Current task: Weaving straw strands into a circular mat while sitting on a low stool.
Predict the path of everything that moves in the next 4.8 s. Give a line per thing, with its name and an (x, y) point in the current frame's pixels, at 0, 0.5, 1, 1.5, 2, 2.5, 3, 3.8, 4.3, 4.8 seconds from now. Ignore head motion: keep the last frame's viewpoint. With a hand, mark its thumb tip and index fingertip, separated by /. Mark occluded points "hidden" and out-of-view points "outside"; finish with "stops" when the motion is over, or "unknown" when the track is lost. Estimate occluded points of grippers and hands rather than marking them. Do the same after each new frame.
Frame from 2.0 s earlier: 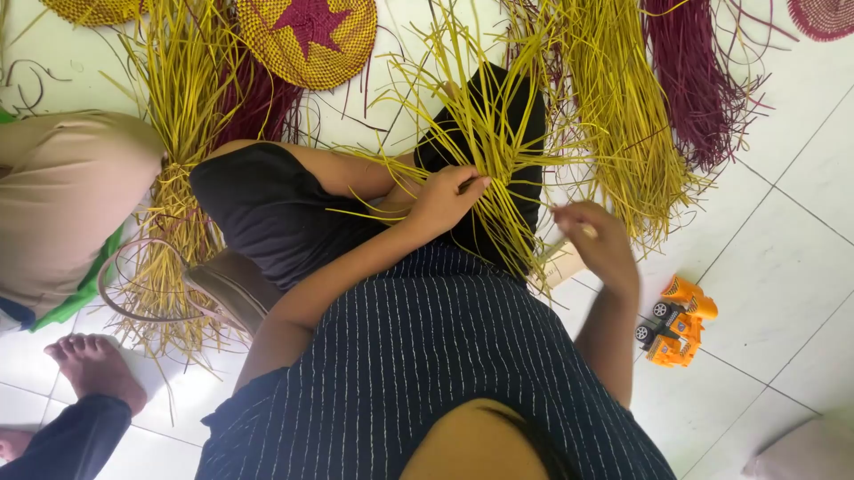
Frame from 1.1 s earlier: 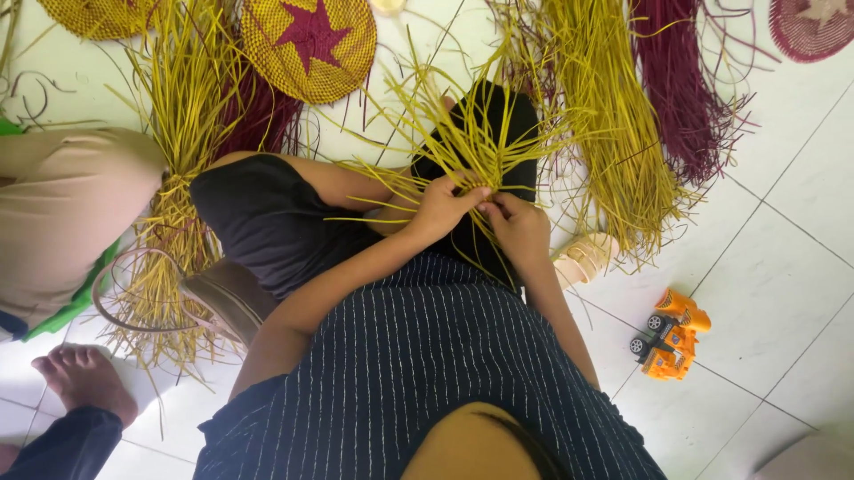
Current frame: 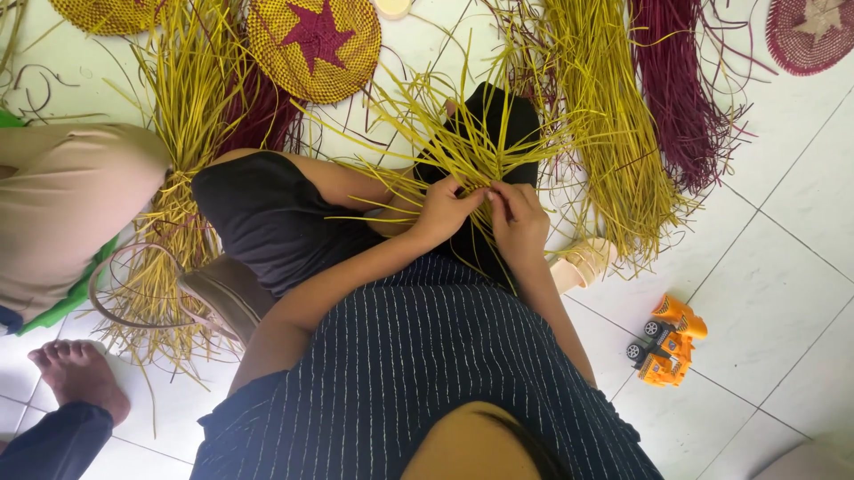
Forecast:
partly woven yellow straw mat: (483, 168) (482, 170) (486, 171) (487, 167) (485, 178) (482, 180) (487, 182) (493, 195) (497, 205) (494, 198)
left hand: (485, 189)/(488, 175) (483, 190)/(486, 177) (486, 179)/(488, 172) (498, 173)/(486, 182) (488, 183)/(476, 192) (475, 184)/(464, 195) (456, 192)/(448, 192) (399, 160)/(397, 153) (427, 150)/(424, 167) (414, 135)/(413, 156)
right hand: (495, 191)/(493, 186) (485, 196)/(488, 197) (513, 209)/(504, 200) (471, 208)/(486, 214) (471, 215)/(490, 218) (467, 213)/(488, 218) (472, 211)/(493, 222) (481, 220)/(503, 234) (481, 225)/(512, 243) (479, 220)/(512, 234)

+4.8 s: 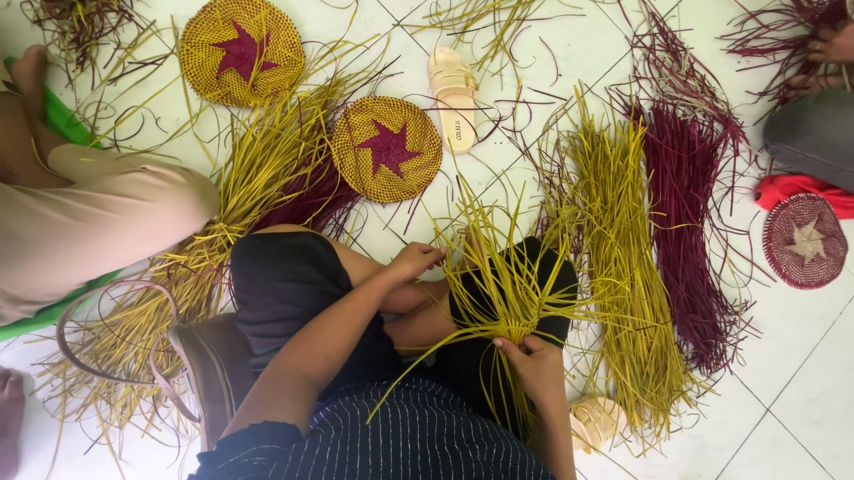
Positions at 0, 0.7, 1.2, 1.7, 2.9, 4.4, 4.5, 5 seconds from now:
left hand: (448, 247)/(441, 265) (444, 249)/(439, 266) (387, 217)/(386, 211) (486, 365)/(494, 341) (504, 335)/(498, 333) (505, 337)/(505, 336) (507, 334)/(507, 332) (509, 332)/(510, 329)
right hand: (497, 342)/(528, 366) (498, 343)/(531, 368) (497, 344)/(519, 368) (495, 352)/(516, 372) (495, 353)/(510, 368) (501, 337)/(503, 329) (505, 342)/(508, 337) (516, 370)/(517, 364)

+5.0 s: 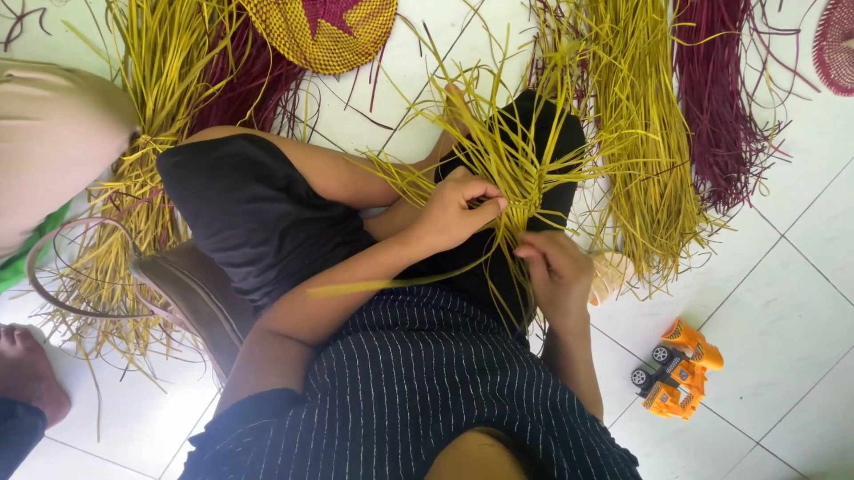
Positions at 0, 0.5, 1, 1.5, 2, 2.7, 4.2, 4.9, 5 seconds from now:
left hand: (504, 202)/(504, 199) (506, 211)/(509, 210) (506, 210)/(509, 208) (503, 212)/(502, 210) (505, 213)/(508, 213) (504, 210)/(503, 210) (506, 212)/(497, 218) (511, 228)/(506, 221) (512, 222)/(502, 222)
right hand: (514, 243)/(515, 237) (516, 241)/(515, 229) (509, 238)/(505, 238) (512, 255)/(511, 258) (513, 238)/(509, 225) (520, 233)/(518, 229) (522, 233)/(527, 229) (512, 245)/(506, 234) (521, 246)/(513, 237)

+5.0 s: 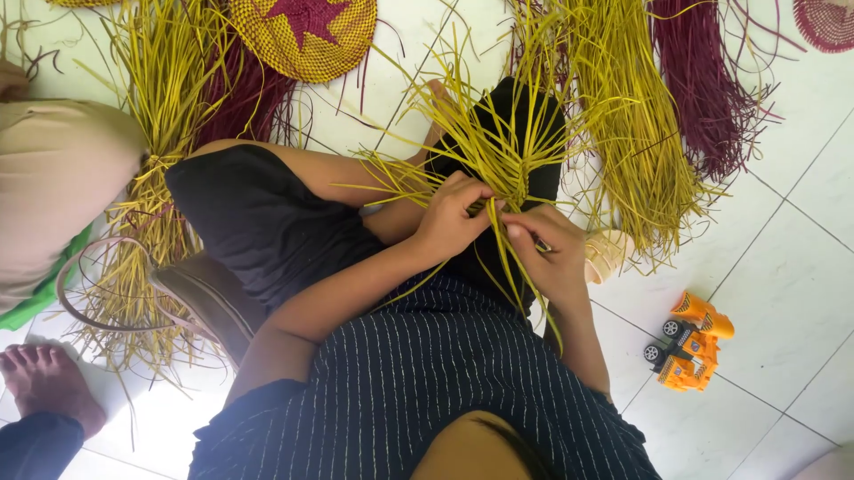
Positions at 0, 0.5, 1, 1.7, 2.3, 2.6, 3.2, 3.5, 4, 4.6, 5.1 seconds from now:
right hand: (509, 221)/(500, 214) (512, 216)/(513, 210) (493, 224)/(487, 223) (518, 207)/(524, 203) (512, 221)/(511, 219) (520, 218)/(508, 207) (509, 206)/(502, 203) (509, 225)/(508, 223) (522, 223)/(526, 211) (518, 227)/(508, 205) (510, 205)/(501, 193)

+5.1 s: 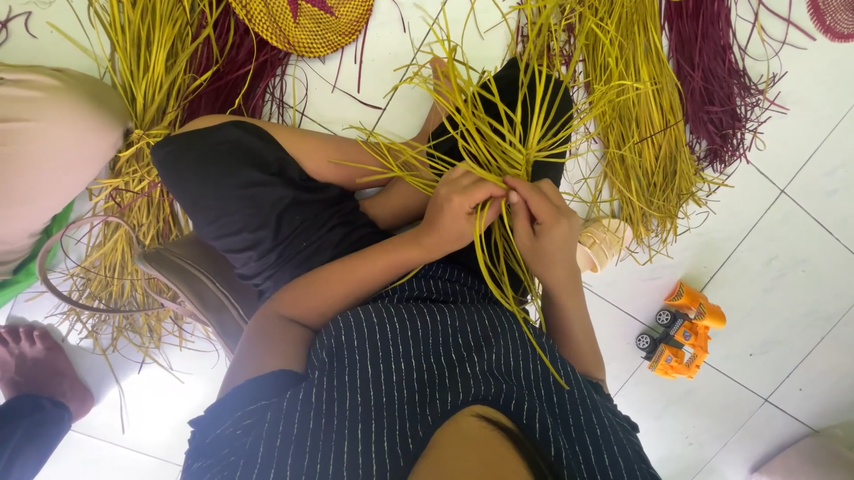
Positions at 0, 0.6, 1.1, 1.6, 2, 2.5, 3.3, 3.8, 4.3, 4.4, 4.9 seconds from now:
partly woven yellow straw mat: (512, 165) (512, 166) (514, 169) (517, 175) (516, 163) (506, 144) (515, 159) (502, 172) (504, 160) (504, 157) (501, 153)
left hand: (506, 192)/(505, 198) (510, 196)/(513, 200) (509, 192)/(508, 184) (508, 190)/(511, 188) (515, 185)/(514, 183) (512, 158)/(506, 155) (517, 171)/(511, 178) (433, 74)/(433, 87) (496, 166)/(485, 172) (496, 165)/(486, 179) (509, 170)/(504, 163)
right hand: (516, 192)/(507, 180) (511, 194)/(506, 183) (494, 229)/(493, 225) (520, 220)/(515, 212) (580, 235)/(555, 220) (434, 260)/(440, 246) (525, 209)/(529, 198) (491, 201)/(510, 215) (486, 197)/(506, 216) (488, 194)/(505, 214) (490, 201)/(499, 211)

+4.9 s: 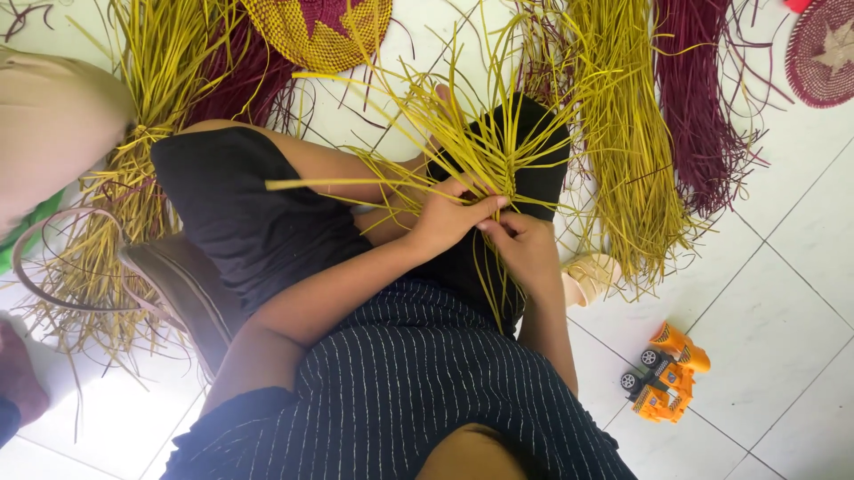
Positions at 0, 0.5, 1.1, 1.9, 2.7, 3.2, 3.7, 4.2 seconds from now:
partly woven yellow straw mat: (498, 181) (497, 179) (500, 183) (513, 203) (517, 202) (518, 201) (513, 205) (510, 197)
left hand: (504, 198)/(500, 191) (502, 202)/(502, 204) (511, 198)/(503, 177) (532, 183)/(520, 180) (495, 215)/(475, 196) (517, 215)/(507, 212) (494, 213)/(489, 208) (501, 214)/(508, 210)
right hand: (484, 227)/(492, 237) (510, 192)/(505, 187) (459, 247)/(459, 249) (494, 228)/(501, 246) (491, 222)/(501, 248) (496, 221)/(501, 247) (491, 225)/(499, 247) (504, 216)/(502, 217)

